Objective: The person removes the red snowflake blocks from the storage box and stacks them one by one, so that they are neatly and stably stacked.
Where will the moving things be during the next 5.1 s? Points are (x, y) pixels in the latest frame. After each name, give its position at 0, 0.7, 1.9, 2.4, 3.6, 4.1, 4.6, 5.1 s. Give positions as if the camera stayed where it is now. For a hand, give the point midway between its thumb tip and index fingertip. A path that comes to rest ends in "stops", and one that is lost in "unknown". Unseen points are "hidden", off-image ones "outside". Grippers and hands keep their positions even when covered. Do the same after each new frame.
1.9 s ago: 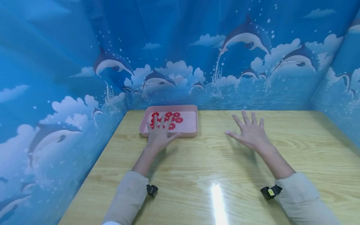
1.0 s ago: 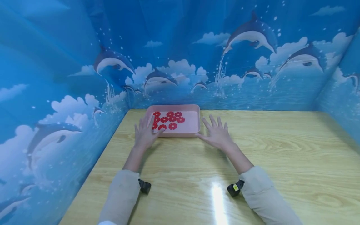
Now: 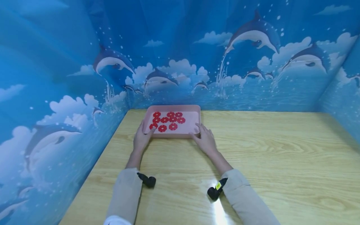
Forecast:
pink plastic tray: (172, 121) (177, 125) (189, 133) (196, 137) (209, 148) (212, 152) stops
left hand: (148, 123) (151, 128) (162, 137) (167, 141) (178, 150) (180, 156) (177, 152) (177, 138)
right hand: (193, 128) (198, 131) (215, 140) (222, 145) (240, 158) (244, 162) (248, 159) (228, 144)

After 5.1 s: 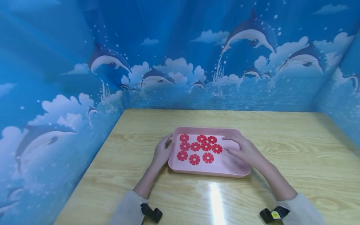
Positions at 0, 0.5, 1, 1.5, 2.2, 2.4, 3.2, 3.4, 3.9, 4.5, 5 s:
red snowflake block: (217, 149) (217, 149) (217, 148) (217, 147) (227, 142) (234, 141) (261, 142) (261, 145) (260, 149) stops
right hand: (224, 145) (216, 148) (218, 149) (218, 148) (229, 143) (237, 142) (263, 143) (263, 146) (262, 149) (262, 150) (255, 145)

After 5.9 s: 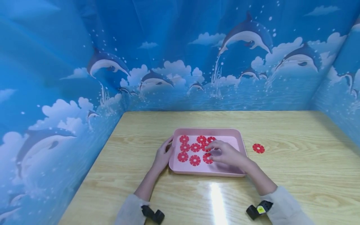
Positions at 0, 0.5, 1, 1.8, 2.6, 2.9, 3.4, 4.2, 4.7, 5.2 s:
red snowflake block: (208, 158) (208, 158) (209, 158) (214, 153) (240, 144) (251, 141) (260, 142) (260, 146) stops
right hand: (208, 155) (208, 159) (207, 159) (214, 154) (240, 145) (250, 143) (259, 143) (259, 147) stops

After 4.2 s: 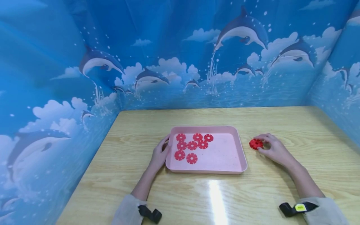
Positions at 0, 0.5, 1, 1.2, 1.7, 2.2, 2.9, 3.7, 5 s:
right hand: (256, 144) (256, 144) (255, 144) (255, 144) (255, 144) (255, 144) (255, 144) (256, 138) (205, 142)

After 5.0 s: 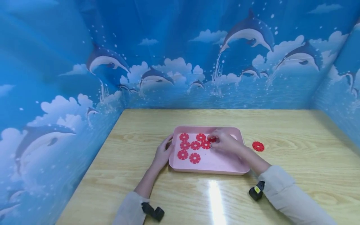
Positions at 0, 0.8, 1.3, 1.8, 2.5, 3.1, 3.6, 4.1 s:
red snowflake block: (206, 144) (207, 144) (217, 143) (229, 142) (252, 139) (261, 141) (260, 145) (259, 145)
right hand: (209, 143) (205, 146) (216, 144) (229, 144) (251, 141) (261, 143) (261, 145) (260, 146)

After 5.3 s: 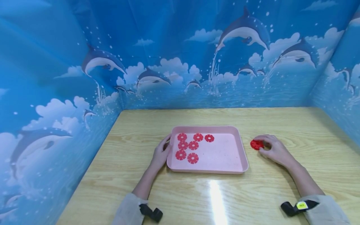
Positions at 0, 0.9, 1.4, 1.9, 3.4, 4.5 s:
right hand: (257, 144) (256, 145) (255, 145) (256, 144) (191, 158) (194, 157)

